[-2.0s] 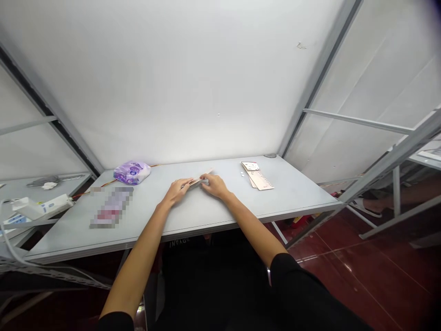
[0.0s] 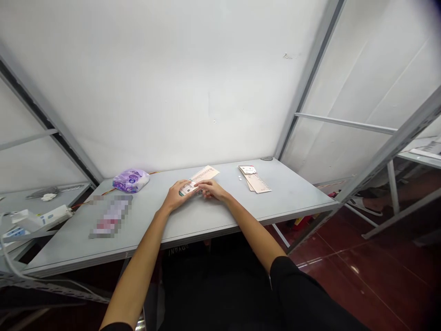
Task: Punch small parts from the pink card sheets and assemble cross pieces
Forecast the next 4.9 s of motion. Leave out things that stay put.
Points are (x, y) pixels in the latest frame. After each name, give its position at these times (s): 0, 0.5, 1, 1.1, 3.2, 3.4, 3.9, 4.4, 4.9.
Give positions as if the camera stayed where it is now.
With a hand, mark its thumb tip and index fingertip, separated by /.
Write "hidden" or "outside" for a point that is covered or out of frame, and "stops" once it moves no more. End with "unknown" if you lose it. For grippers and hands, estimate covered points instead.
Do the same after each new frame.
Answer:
pink card sleeve with green end: (198, 181) (206, 176) (248, 178) (249, 180) (249, 180) (249, 180) (209, 173) (183, 176) (176, 177)
left hand: (193, 192)/(192, 183) (188, 185)/(184, 174) (190, 190)/(188, 181) (191, 191)/(190, 185) (182, 189)/(183, 190) (182, 189)/(183, 191) (184, 184)/(183, 180) (180, 184)/(178, 180) (171, 182)/(171, 179)
right hand: (197, 187)/(193, 187) (209, 175)/(206, 175) (228, 170)/(231, 164) (227, 172)/(226, 168) unknown

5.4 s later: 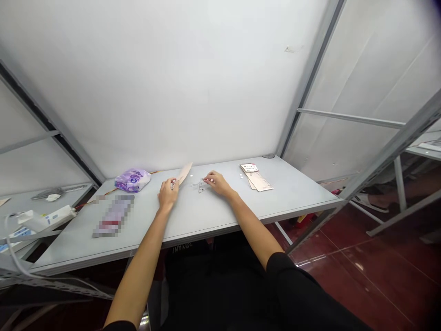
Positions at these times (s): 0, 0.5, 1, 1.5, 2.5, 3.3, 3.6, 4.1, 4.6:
pink card sleeve with green end: (182, 176) (197, 183) (178, 174) (166, 182) stops
pink card sleeve with white label: (256, 177) (256, 177) (256, 177) (256, 178) (200, 178) (191, 180) (188, 181) (187, 178) (198, 183)
clear plastic set square: hidden hidden hidden hidden hidden (196, 212) (195, 215) (194, 222) (196, 187)
left hand: (176, 182)/(176, 180) (188, 186)/(190, 183) (176, 182)/(173, 178) (170, 189)/(167, 185) (194, 192)/(191, 179) (184, 188)/(183, 181) (183, 188)/(181, 181) (183, 185)/(181, 179) (187, 186)/(189, 182)
right hand: (204, 181)/(202, 182) (198, 184)/(195, 185) (226, 166)/(232, 162) (246, 167)/(253, 167) (194, 192)/(191, 183) (194, 196)/(192, 193) (195, 225)/(192, 213) (206, 228)/(200, 227) (201, 185)/(198, 187)

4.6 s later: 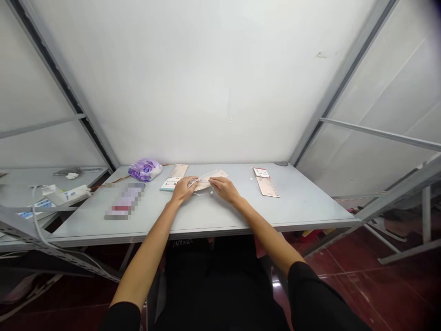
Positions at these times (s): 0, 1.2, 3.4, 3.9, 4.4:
pink card sleeve with white label: (208, 180) (193, 177) (186, 175) stops
left hand: (196, 182)/(198, 179) (188, 178)/(185, 173) (183, 183)/(181, 178) (182, 184)/(181, 178) (181, 180)/(182, 175)

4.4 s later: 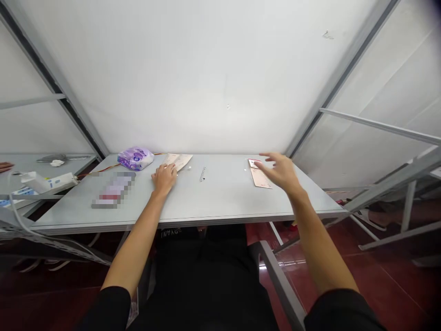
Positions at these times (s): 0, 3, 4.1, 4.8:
pink card sleeve with white label: (178, 165) (167, 164) stops
pink card sleeve with red end: (259, 174) hidden (198, 168) (167, 161)

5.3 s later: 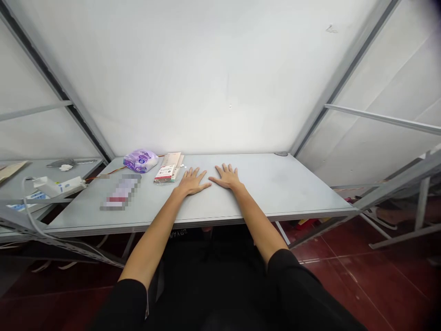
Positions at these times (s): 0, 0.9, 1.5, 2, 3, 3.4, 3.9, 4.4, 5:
pink card sleeve with red end: (169, 166) (169, 166) (171, 164) (179, 159) (212, 166) (210, 168) (198, 162) (195, 159) (225, 153)
clear plastic set square: hidden hidden hidden hidden hidden hidden (216, 164) (211, 172) (209, 174)
left hand: (212, 183)/(207, 171) (203, 176)/(202, 174) (178, 170)/(167, 168) (183, 167)/(175, 166) (210, 175)/(208, 171) (206, 174)/(206, 172) (197, 168)/(195, 167) (194, 167)/(192, 167) (184, 165)/(181, 160)
right hand: (210, 176)/(217, 165) (215, 173)/(218, 170) (225, 174)/(225, 175) (223, 172)/(224, 174) (213, 168)/(214, 166) (213, 167)/(215, 165) (222, 167)/(222, 161) (215, 170)/(214, 169) (224, 161)/(226, 164)

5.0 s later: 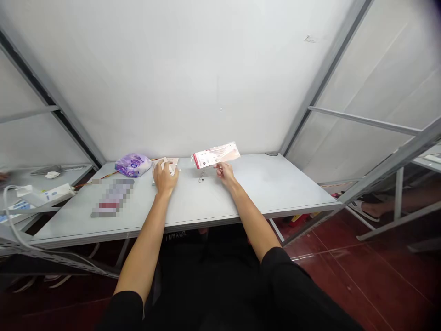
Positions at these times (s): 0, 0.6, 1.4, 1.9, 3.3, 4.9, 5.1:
pink card sleeve with green end: (160, 171) (160, 171) (160, 171) (160, 171) (168, 170) (202, 169) (197, 167)
pink card sleeve with white label: (169, 167) (166, 168) (205, 168) (199, 165) (243, 163) (246, 173) (246, 173)
pink card sleeve with red end: (216, 155) (250, 174) stops
clear plastic set square: hidden hidden hidden (214, 168) (203, 175) hidden hidden
left hand: (177, 168)/(174, 164) (176, 176)/(166, 171) (199, 181)/(200, 171) (196, 178)/(196, 169) (179, 176)/(171, 173) (197, 178)/(198, 170) (193, 175)/(192, 169)
right hand: (217, 163)/(219, 165) (231, 159)/(227, 161) (208, 165)/(211, 166) (220, 165)/(219, 163) (238, 159)/(234, 159) (206, 170)/(212, 160) (215, 166)/(217, 159)

